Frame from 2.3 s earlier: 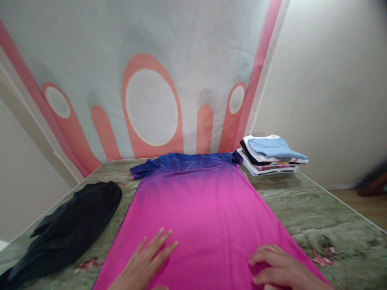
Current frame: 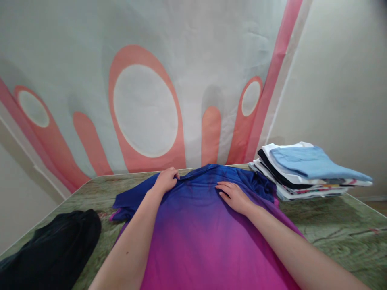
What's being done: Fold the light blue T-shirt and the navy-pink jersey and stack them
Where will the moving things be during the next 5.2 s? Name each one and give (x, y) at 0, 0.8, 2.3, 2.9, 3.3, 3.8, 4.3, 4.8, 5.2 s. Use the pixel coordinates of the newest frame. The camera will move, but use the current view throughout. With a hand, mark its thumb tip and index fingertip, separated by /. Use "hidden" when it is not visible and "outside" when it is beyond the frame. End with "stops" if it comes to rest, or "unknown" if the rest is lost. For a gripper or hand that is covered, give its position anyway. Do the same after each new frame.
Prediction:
left hand: (177, 184)/(179, 182) (174, 176)/(173, 176) (181, 176)/(178, 174) (190, 185)/(188, 178) (188, 185)/(187, 175) (175, 181)/(172, 175) (173, 182)/(173, 177) (179, 183)/(176, 175) (173, 181)/(173, 176)
right hand: (222, 194)/(216, 188) (222, 194)/(216, 189) (223, 191)/(220, 184) (225, 191)/(221, 184) (222, 191)/(218, 183) (228, 172)/(227, 168) (234, 165)/(232, 166) (213, 179)/(213, 171) (220, 175)/(219, 170)

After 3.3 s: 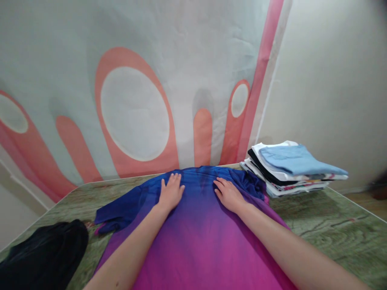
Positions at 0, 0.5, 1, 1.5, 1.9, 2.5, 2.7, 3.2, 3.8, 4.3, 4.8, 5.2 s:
left hand: (181, 187)/(180, 177) (167, 184)/(164, 177) (165, 185)/(165, 179) (171, 185)/(169, 178) (165, 183)/(166, 178) (170, 183)/(169, 176) (168, 181)/(166, 174) (177, 186)/(175, 177) (195, 212)/(197, 197) unknown
right hand: (214, 192)/(211, 184) (220, 172)/(219, 169) (226, 165)/(224, 166) (205, 179)/(206, 172) (212, 176)/(212, 170) (212, 177)/(213, 170) (209, 176)/(213, 170) (206, 179)/(209, 172) (208, 177)/(209, 171) (224, 213)/(220, 198) (249, 220)/(240, 208) (236, 211)/(230, 199)

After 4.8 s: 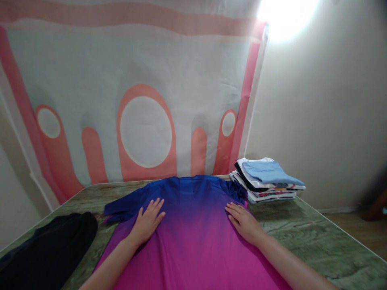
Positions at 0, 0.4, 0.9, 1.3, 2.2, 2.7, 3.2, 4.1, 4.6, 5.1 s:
navy-pink jersey: (190, 242) (190, 242) (190, 242) (190, 242) (187, 243) (187, 243) (184, 248) (183, 236) stops
left hand: (164, 215)/(165, 202) (146, 211)/(148, 200) (146, 234)/(150, 219) (141, 239)/(146, 222) (141, 239)/(146, 223) unknown
right hand: (230, 216)/(224, 208) (221, 210)/(218, 201) (234, 217)/(227, 207) (244, 217)/(238, 209) (237, 192)/(236, 192) (223, 183)/(217, 180) (235, 216)/(228, 212) (224, 189)/(214, 179) (222, 188)/(215, 182) (211, 193)/(211, 189)

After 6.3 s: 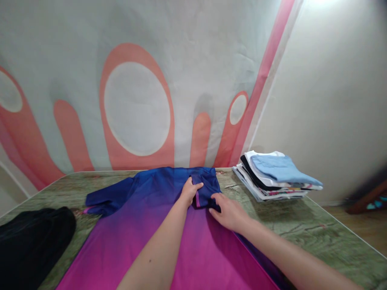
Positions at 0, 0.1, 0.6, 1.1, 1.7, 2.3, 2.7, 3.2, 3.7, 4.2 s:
navy-pink jersey: (178, 240) (178, 241) (178, 242) (180, 239) (177, 249) (177, 249) (179, 242) (179, 245) (172, 243) (169, 234)
left hand: (205, 183)/(201, 178) (205, 183)/(202, 179) (204, 183)/(200, 177) (202, 182)/(201, 179) (158, 209)/(160, 196) (163, 197)/(163, 190) (199, 182)/(194, 179) (192, 165)/(191, 162) (170, 176)/(170, 171) (169, 182)/(166, 171)
right hand: (213, 206)/(211, 198) (217, 211)/(213, 203) (216, 185)/(211, 180) (217, 179)/(212, 172) (208, 209)/(206, 195) (214, 203)/(211, 197) (215, 203)/(213, 201) (219, 205)/(214, 199) (200, 208)/(195, 208) (208, 176)/(202, 168)

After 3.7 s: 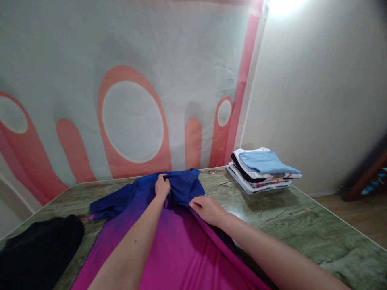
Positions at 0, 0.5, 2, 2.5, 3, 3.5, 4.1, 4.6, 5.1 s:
navy-pink jersey: (172, 238) (169, 232) (172, 247) (172, 244) (172, 245) (168, 243) (164, 237) stops
left hand: (168, 179)/(168, 175) (167, 185)/(164, 175) (176, 188)/(176, 180) (165, 186)/(164, 186) (172, 171)/(172, 171) (162, 178)/(158, 172) (163, 187)/(162, 180) (162, 187)/(165, 182) (163, 187)/(165, 181)
right hand: (195, 204)/(191, 205) (203, 177)/(197, 170) (203, 217)/(201, 214) (204, 217)/(201, 213) (205, 212)/(205, 212) (190, 230)/(183, 226) (201, 171)/(198, 167) (198, 164)/(198, 166) (195, 174)/(191, 173)

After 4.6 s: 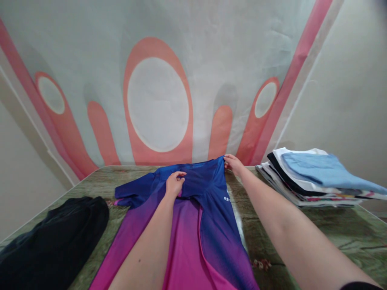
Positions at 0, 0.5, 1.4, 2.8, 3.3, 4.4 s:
navy-pink jersey: (183, 234) (182, 235) (185, 245) (191, 233) (214, 222) (209, 223)
left hand: (183, 179)/(186, 175) (184, 180)/(187, 174) (192, 186)/(191, 177) (154, 195)/(145, 192) (181, 187)/(179, 186) (176, 237)/(182, 225)
right hand: (223, 159)/(223, 160) (220, 169)/(214, 168) (224, 217)/(216, 204) (228, 190)/(232, 190) (258, 182)/(259, 181) (260, 237)/(252, 227)

